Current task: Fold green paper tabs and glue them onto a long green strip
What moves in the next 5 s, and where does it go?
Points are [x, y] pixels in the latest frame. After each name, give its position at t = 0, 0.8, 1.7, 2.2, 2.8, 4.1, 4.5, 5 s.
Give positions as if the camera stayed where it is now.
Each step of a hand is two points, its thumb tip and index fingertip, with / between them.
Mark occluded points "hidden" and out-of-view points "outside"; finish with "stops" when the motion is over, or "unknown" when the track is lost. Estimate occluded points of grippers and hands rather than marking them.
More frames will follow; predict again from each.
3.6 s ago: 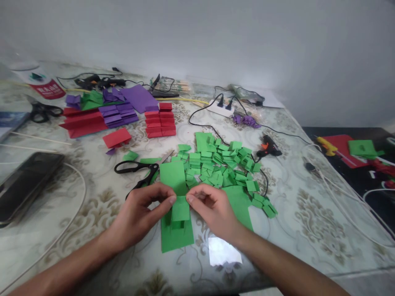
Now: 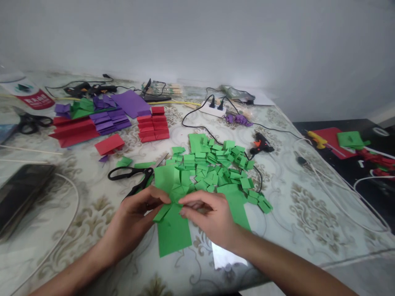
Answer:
folded green paper strip: [173, 200] [176, 194] [176, 193] [172, 198] [166, 212] [178, 201] [183, 199] [174, 206]
left hand: [168, 205]/[168, 205] [169, 207]/[168, 207] [171, 205]/[166, 204] [171, 208]/[162, 199] [167, 212]/[174, 207] [168, 202]/[165, 202] [167, 208]/[164, 209] [176, 219]/[164, 195]
right hand: [178, 211]/[178, 205] [180, 209]/[183, 208] [179, 207]/[184, 207] [181, 206]/[187, 201] [185, 211]/[180, 205] [177, 210]/[179, 192] [181, 196]/[184, 191] [182, 197]/[182, 195]

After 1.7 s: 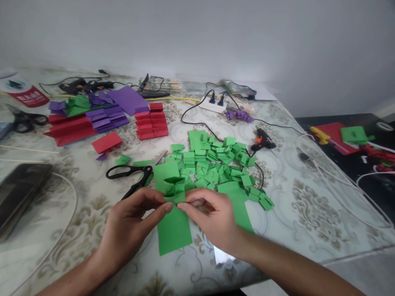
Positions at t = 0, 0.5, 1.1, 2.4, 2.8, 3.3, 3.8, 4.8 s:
folded green paper strip: [175, 192] [172, 197] [165, 211] [177, 200] [182, 197] [173, 205] [176, 199] [171, 202]
left hand: [170, 204]/[165, 203] [170, 207]/[160, 198] [166, 211]/[173, 206] [167, 201]/[164, 200] [166, 207]/[163, 208] [175, 217]/[163, 193] [164, 207]/[164, 191] unknown
right hand: [178, 206]/[184, 206] [181, 205]/[186, 200] [185, 210]/[179, 205] [177, 209]/[178, 190] [180, 195]/[184, 189] [181, 196]/[182, 194] [184, 195]/[184, 189] [181, 204]/[181, 198]

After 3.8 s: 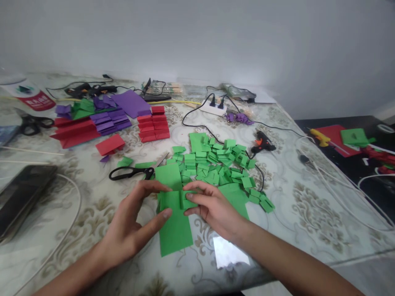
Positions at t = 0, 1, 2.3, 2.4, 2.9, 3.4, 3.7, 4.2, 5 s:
folded green paper strip: [177, 200] [173, 203] [178, 207] [180, 204] [175, 213] [173, 212] [174, 213] [176, 214] [177, 202]
right hand: [185, 196]/[185, 190] [182, 205]/[183, 199] [176, 207]/[186, 203] [177, 204]/[186, 199] [177, 209]/[181, 191] [176, 213]/[181, 189] [175, 216]/[179, 190] [182, 206]/[177, 200] [180, 205]/[189, 197]

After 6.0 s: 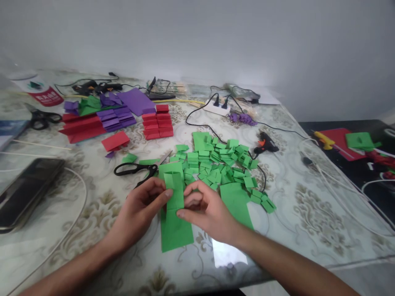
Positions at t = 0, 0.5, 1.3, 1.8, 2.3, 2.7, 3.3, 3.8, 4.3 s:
folded green paper strip: [175, 196] [179, 186] [185, 194] [181, 204] [178, 206] [177, 205] [181, 204] [185, 208] [186, 209]
left hand: [172, 190]/[168, 195] [178, 203]/[173, 199] [178, 198]/[173, 203] [175, 203]/[172, 203] [173, 208]/[176, 208] [175, 207]/[175, 207] [175, 205]/[176, 199] [178, 205]/[177, 207] [176, 205]/[176, 209]
right hand: [174, 221]/[186, 197] [179, 206]/[184, 191] [181, 204]/[185, 201] [196, 198]/[179, 193] [181, 210]/[175, 209] [182, 205]/[177, 205] [185, 204]/[181, 198] [178, 211]/[179, 214] [179, 211]/[182, 221]

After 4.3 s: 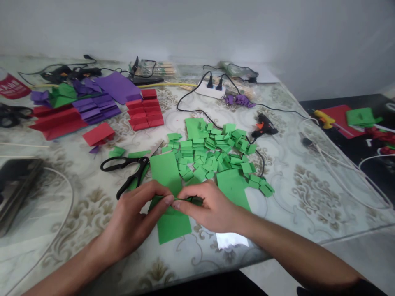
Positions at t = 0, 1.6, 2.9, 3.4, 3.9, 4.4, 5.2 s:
folded green paper strip: [180, 201] [174, 203] [196, 179] [205, 175] [206, 170] [202, 172] [202, 175]
large black-handled scissors: [137, 164] [137, 164] [136, 166] [137, 166] [141, 174] [159, 184] [157, 184]
left hand: [170, 198]/[170, 202] [171, 196]/[163, 209] [130, 176]/[126, 174] [128, 175]/[123, 173] [152, 193]/[137, 177] [162, 206]/[152, 176] [153, 195]/[153, 177]
right hand: [173, 204]/[177, 213] [174, 199]/[189, 209] [187, 173]/[191, 166] [194, 163]/[195, 166] [197, 159]/[207, 169] [194, 164]/[197, 170] [196, 167]/[197, 173]

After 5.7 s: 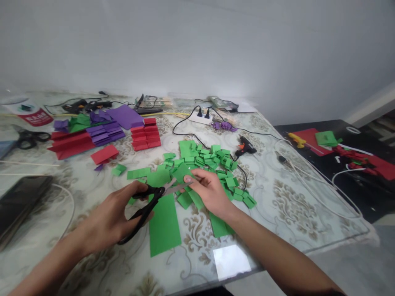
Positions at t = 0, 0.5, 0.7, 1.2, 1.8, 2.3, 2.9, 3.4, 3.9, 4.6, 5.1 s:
folded green paper strip: [188, 182] [187, 183] [187, 182] [188, 183] [185, 187] [170, 215] [167, 218] [167, 215] [169, 215] [191, 187] [191, 187]
large black-handled scissors: [152, 198] [154, 199] [154, 198] [153, 197] [138, 186] [149, 188] [146, 189] [145, 188] [146, 189] [154, 201] [155, 200]
left hand: [152, 209]/[150, 194] [153, 209]/[150, 201] [151, 206]/[145, 206] [147, 206]/[139, 210] [147, 193]/[136, 201] [164, 203]/[156, 195] [161, 202]/[153, 197] [160, 202]/[151, 200] [161, 203]/[151, 200] [150, 210]/[145, 201] [150, 209]/[145, 199]
right hand: [183, 176]/[185, 186] [183, 176]/[185, 185] [183, 177]/[183, 184] [182, 177]/[182, 184] [181, 181]/[187, 188] [167, 205]/[172, 200] [165, 203]/[169, 207] [164, 207]/[169, 203] [166, 207]/[170, 204] [186, 177]/[187, 176] [188, 177]/[188, 176]

